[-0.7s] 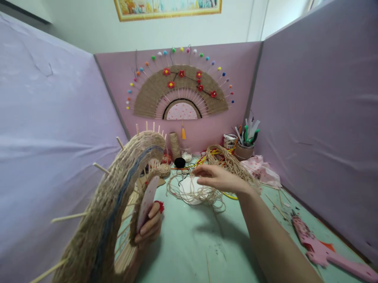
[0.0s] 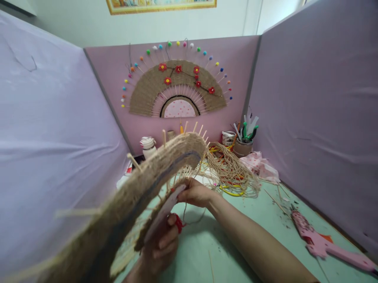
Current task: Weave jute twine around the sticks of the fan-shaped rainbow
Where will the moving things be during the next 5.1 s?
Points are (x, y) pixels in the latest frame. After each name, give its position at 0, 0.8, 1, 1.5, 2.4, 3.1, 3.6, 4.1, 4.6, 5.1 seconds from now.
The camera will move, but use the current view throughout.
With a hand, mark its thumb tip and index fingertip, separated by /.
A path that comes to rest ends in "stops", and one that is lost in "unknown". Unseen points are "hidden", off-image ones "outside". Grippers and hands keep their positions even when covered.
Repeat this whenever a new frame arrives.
woven jute rainbow fan with blue stripe: (136, 200) (172, 137) (169, 138) (166, 148) (175, 167) (179, 169) (177, 170) (177, 176) (176, 175) (173, 166)
jute twine strand: (204, 177) (204, 177) (204, 177) (211, 194) (215, 180) (216, 186) (214, 187) (216, 189) (216, 187) (216, 186)
left hand: (169, 216)/(168, 224) (178, 171)/(184, 168) (180, 161)/(186, 161) (157, 160)/(162, 154) (150, 165)/(157, 155) (151, 167)/(160, 157) (152, 170)/(160, 159) (149, 174)/(159, 160) (145, 174)/(155, 157) (146, 175)/(156, 161)
right hand: (178, 200)/(171, 191) (183, 167)/(182, 165) (182, 167)/(181, 163) (202, 175)/(209, 184) (215, 153)/(217, 161) (203, 158)/(205, 166) (202, 163)/(204, 171) (204, 168)/(206, 170) (206, 165)/(207, 167) (204, 162)/(207, 167)

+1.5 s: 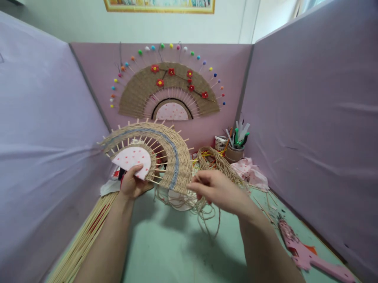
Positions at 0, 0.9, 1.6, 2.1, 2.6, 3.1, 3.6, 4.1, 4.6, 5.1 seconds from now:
woven jute rainbow fan with blue stripe: (155, 153) (163, 173) (167, 176) (165, 177) (165, 183) (163, 183) (161, 173) (162, 184) (163, 185) (160, 192)
jute twine strand: (200, 203) (205, 187) (206, 193) (204, 194) (205, 197) (206, 195) (206, 193) (203, 192) (203, 191) (204, 198)
left hand: (144, 166)/(150, 159) (135, 171)/(145, 160) (137, 174)/(148, 162) (137, 177)/(148, 165) (134, 182)/(146, 166) (129, 181)/(143, 162) (130, 183)/(143, 167) (131, 180)/(143, 164) (132, 181)/(142, 163) (124, 192)/(133, 184)
right hand: (188, 186)/(196, 195) (203, 162)/(205, 170) (191, 166)/(193, 175) (189, 172)/(192, 180) (191, 177)/(194, 179) (193, 174)/(195, 176) (192, 171)/(195, 176) (196, 169)/(201, 173) (198, 169)/(199, 171) (197, 184)/(198, 188)

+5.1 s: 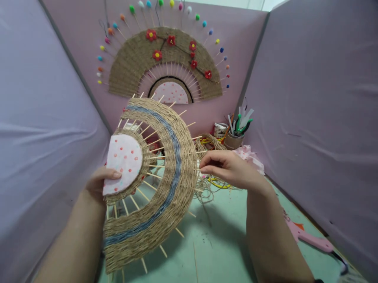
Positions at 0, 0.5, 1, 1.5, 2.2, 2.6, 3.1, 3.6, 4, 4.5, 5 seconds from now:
woven jute rainbow fan with blue stripe: (161, 177) (159, 190) (158, 186) (157, 187) (152, 191) (149, 193) (151, 197) (156, 201) (164, 224) (167, 229) (168, 229)
jute twine strand: (203, 182) (206, 188) (204, 182) (202, 180) (203, 175) (203, 174) (203, 178) (206, 173) (205, 177) (204, 178) (202, 175)
left hand: (120, 177)/(130, 169) (129, 173)/(137, 167) (127, 166)/(139, 157) (129, 164)/(140, 154) (129, 168)/(137, 158) (123, 169)/(128, 162) (123, 170)/(133, 162) (132, 175)/(144, 161) (133, 205)/(145, 190) (127, 223)/(143, 208) (126, 226)/(138, 213)
right hand: (201, 169)/(202, 172) (207, 183)/(203, 181) (200, 169)/(199, 170) (194, 163)/(205, 166) (204, 151)/(205, 153) (208, 147)/(208, 150) (196, 153)/(200, 160) (204, 152)/(202, 155) (202, 169)/(208, 169) (202, 171)/(202, 172) (196, 169)/(200, 173)

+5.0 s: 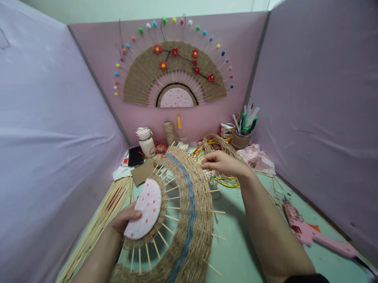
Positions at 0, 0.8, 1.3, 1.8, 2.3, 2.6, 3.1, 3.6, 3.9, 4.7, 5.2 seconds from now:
woven jute rainbow fan with blue stripe: (176, 222) (183, 224) (190, 225) (186, 218) (189, 218) (191, 220) (196, 224) (197, 226) (198, 226) (193, 222) (197, 226)
jute twine strand: (206, 172) (207, 166) (208, 163) (205, 161) (198, 156) (201, 157) (205, 156) (204, 157) (201, 157) stops
left hand: (139, 216)/(150, 206) (145, 221)/(156, 212) (147, 227)/(161, 217) (144, 224)/(159, 213) (146, 225)/(162, 218) (146, 224)/(162, 217) (151, 228)/(167, 219) (151, 232)/(167, 221) (149, 234)/(167, 221) (146, 231)/(168, 216) (148, 236)/(168, 226)
right hand: (200, 167)/(205, 171) (205, 162)/(203, 158) (207, 160)/(207, 157) (205, 156)/(204, 159) (195, 161)/(197, 165) (200, 162)/(200, 164) (206, 154)/(207, 156) (205, 152)/(206, 156) (201, 154)/(202, 160) (202, 157)/(201, 159) (196, 160)/(197, 162)

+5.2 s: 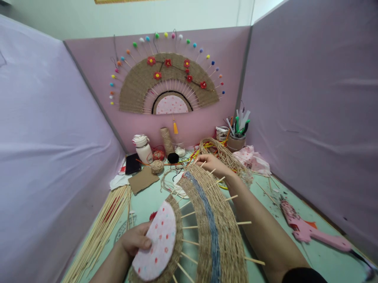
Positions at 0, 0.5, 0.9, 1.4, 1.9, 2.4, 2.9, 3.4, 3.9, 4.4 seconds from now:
woven jute rainbow fan with blue stripe: (198, 232) (204, 237) (204, 236) (204, 231) (203, 229) (200, 226) (201, 227) (202, 227) (199, 224) (192, 218)
jute twine strand: (196, 161) (198, 165) (201, 166) (201, 164) (199, 164) (199, 161) (200, 161) (206, 162) (205, 159) (207, 156)
left hand: (148, 246)/(168, 234) (155, 250)/(173, 238) (156, 248)/(173, 234) (156, 243)/(171, 230) (155, 241)/(171, 229) (155, 238)/(170, 225) (156, 238)/(169, 226) (160, 234)/(171, 224) (157, 231)/(170, 219) (155, 222)/(163, 214)
right hand: (193, 164)/(195, 166) (199, 165)/(198, 167) (204, 164)/(203, 166) (205, 162)/(202, 163) (203, 165)/(199, 163) (200, 164)/(197, 164) (203, 162)/(199, 163) (205, 159)/(210, 166) (205, 155)/(205, 163) (208, 152)/(204, 164)

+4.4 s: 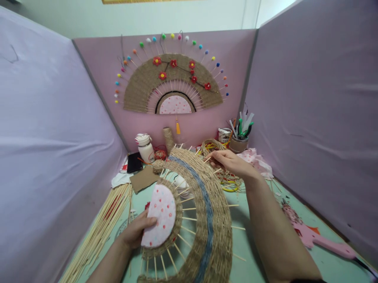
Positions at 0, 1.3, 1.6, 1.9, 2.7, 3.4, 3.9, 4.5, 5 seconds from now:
woven jute rainbow fan with blue stripe: (194, 219) (189, 212) (187, 212) (187, 211) (180, 207) (164, 205) (171, 206) (188, 210) (187, 210)
jute twine strand: (210, 157) (208, 154) (205, 158) (205, 160) (198, 164) (201, 178) (204, 177) (197, 154) (206, 154)
left hand: (157, 221)/(164, 214) (154, 211)/(159, 206) (154, 209)/(158, 204) (154, 208)/(157, 204) (149, 208)/(152, 203) (138, 210)/(141, 201) (142, 210)/(145, 204) (154, 210)/(159, 203) (156, 209)/(159, 203)
right hand: (211, 153)/(206, 164) (207, 148)/(200, 159) (204, 157)/(201, 159) (208, 157)/(202, 155) (196, 164)/(197, 163) (273, 124)/(260, 146) (256, 133)/(237, 141) (198, 153)/(194, 154) (209, 151)/(205, 157)

